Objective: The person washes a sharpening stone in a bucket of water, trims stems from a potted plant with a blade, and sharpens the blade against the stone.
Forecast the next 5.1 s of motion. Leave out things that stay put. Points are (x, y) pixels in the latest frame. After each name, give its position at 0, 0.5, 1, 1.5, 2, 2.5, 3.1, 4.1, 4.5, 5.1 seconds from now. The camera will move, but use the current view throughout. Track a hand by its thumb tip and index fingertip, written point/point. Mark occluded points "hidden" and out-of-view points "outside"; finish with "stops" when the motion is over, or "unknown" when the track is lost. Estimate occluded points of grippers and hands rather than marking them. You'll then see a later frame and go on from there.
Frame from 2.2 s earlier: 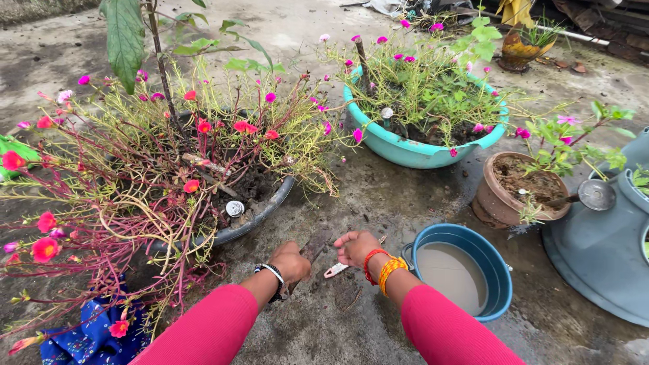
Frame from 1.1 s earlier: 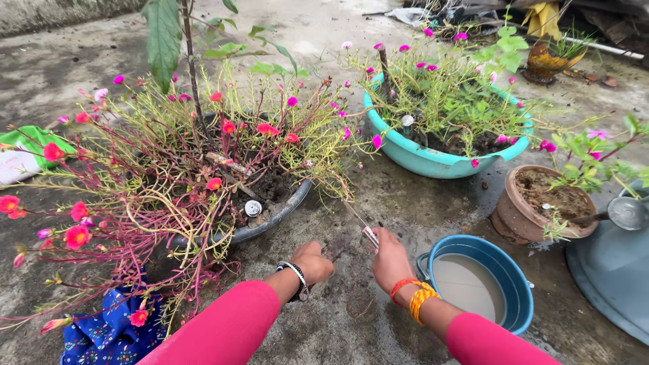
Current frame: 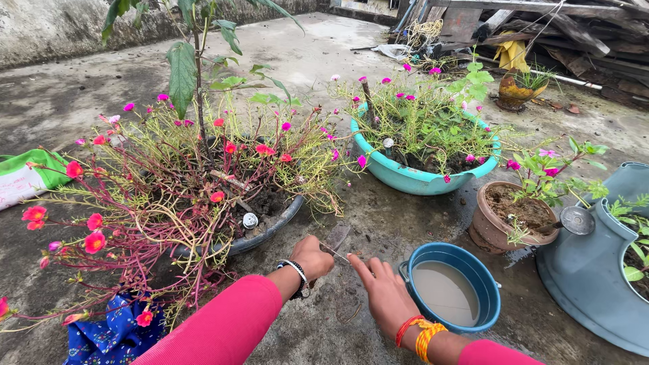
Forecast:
small white-handled knife: (343, 258) (350, 238) (357, 232) (358, 232) (356, 231) (358, 232) (368, 229) (354, 238) (340, 250) (343, 231)
left hand: (326, 264)/(318, 262) (325, 264)/(317, 259) (328, 263)/(319, 257) (325, 267)/(318, 262) (329, 266)/(319, 258) (330, 266)/(319, 261) (331, 265)/(321, 253) (320, 263)/(315, 248) (323, 264)/(316, 243) (319, 262)/(309, 243)
right hand: (381, 294)/(352, 254) (384, 277)/(362, 240) (388, 271)/(368, 234) (386, 271)/(367, 236) (385, 268)/(367, 231) (384, 268)/(367, 235) (382, 254)/(373, 230) (380, 275)/(360, 241) (363, 286)/(350, 253) (370, 268)/(350, 233)

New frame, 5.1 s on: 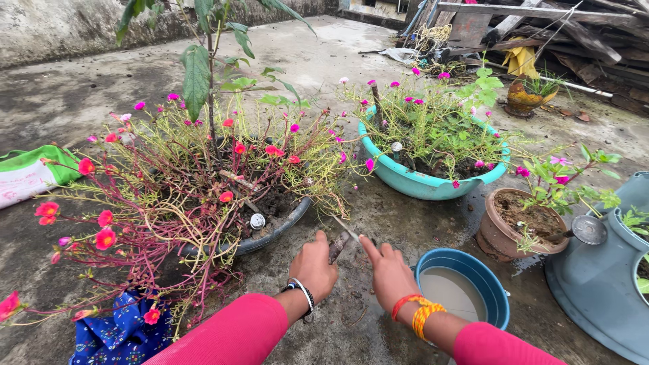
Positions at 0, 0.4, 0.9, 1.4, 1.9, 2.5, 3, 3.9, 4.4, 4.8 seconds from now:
small white-handled knife: (354, 235) (314, 219) (304, 247) (287, 225) (305, 220) (325, 234) (334, 249) (351, 231) (341, 243) (366, 225)
dark tapered sharpening stone: (335, 250) (283, 248) (262, 246) (262, 250) (264, 247) (293, 252) (324, 246) (341, 243) (346, 241) (347, 246)
left hand: (329, 266)/(319, 246) (275, 267)/(264, 249) (253, 270)/(242, 250) (259, 267)/(245, 249) (260, 267)/(248, 250) (289, 270)/(275, 253) (323, 260)/(310, 246) (331, 258)/(322, 242) (340, 251)/(330, 239) (334, 256)/(330, 240)
right hand: (381, 274)/(361, 237) (316, 227)/(314, 222) (311, 260)/(315, 255) (301, 245)/(300, 235) (309, 237)/(310, 225) (330, 247)/(333, 238) (355, 282)/(343, 252) (372, 257)/(356, 233) (362, 287)/(350, 248) (382, 253)/(372, 227)

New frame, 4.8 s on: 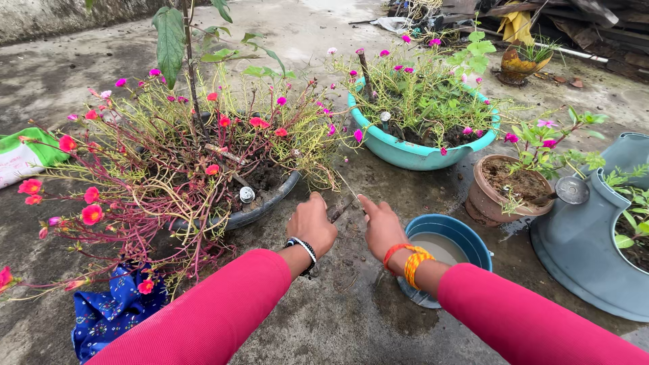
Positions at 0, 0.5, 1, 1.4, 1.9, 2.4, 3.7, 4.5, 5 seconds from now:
small white-handled knife: (354, 194) (350, 199) (339, 210) (326, 219) (320, 224) (328, 220) (340, 234) (349, 219) (358, 215)
dark tapered sharpening stone: (336, 213) (327, 216) (319, 221) (320, 223) (316, 219) (321, 220) (323, 267) (330, 257) (351, 254)
left hand: (323, 223)/(319, 208) (315, 230)/(312, 216) (309, 234)/(306, 219) (306, 236)/(306, 218) (312, 231)/(303, 221) (324, 230)/(309, 225) (319, 256)/(328, 259) (324, 255)/(331, 254) (344, 252)/(350, 255)
right hand: (369, 219)/(359, 195) (369, 227)/(356, 202) (356, 242)/(345, 212) (344, 254)/(335, 224) (347, 256)/(335, 228) (351, 255)/(342, 226) (370, 256)/(346, 229) (383, 236)/(354, 212) (392, 237)/(360, 214)

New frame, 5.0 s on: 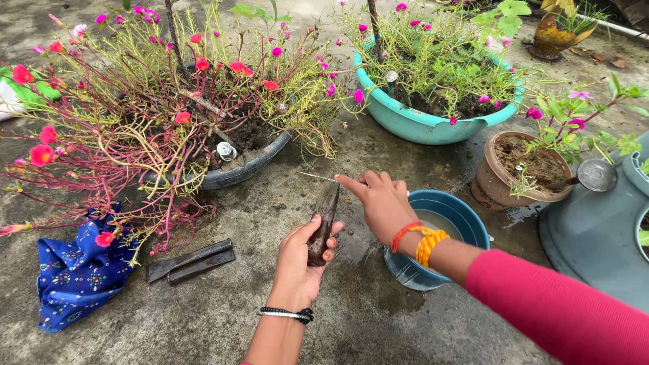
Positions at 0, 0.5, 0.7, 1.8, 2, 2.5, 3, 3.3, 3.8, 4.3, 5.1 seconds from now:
small white-handled knife: (335, 180) (345, 199) (341, 223) (323, 214) (329, 189) (339, 189) (341, 194) (329, 227) (337, 206) (343, 197) (351, 187)
dark tapered sharpening stone: (322, 223) (325, 242) (321, 239) (313, 237) (315, 240) (317, 240) (321, 242) (318, 236) (328, 233) stops
left hand: (314, 220)/(322, 224) (316, 239)/(320, 241) (314, 241)/(316, 241) (298, 236)/(321, 240) (302, 237)/(327, 242) (303, 230)/(328, 245) (311, 230)/(325, 249) (302, 230)/(324, 240) (308, 225)/(329, 235) (309, 224)/(330, 235) (313, 230)/(333, 231)
right hand: (371, 207)/(338, 180) (369, 218)/(341, 192) (376, 244)/(336, 213) (360, 240)/(321, 211) (364, 214)/(332, 184) (374, 219)/(344, 186) (374, 222)/(343, 191) (370, 250)/(334, 218) (379, 232)/(341, 202) (381, 225)/(350, 195) (381, 212)/(356, 186)

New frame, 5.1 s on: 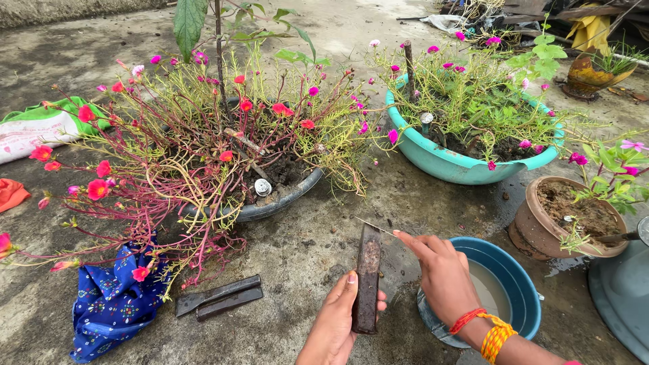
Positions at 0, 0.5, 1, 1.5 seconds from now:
small white-handled knife: (391, 233) (393, 219) (384, 229) (383, 229)
left hand: (349, 274)/(370, 277) (356, 274)/(361, 265) (360, 279)/(355, 265) (359, 280)/(354, 263)

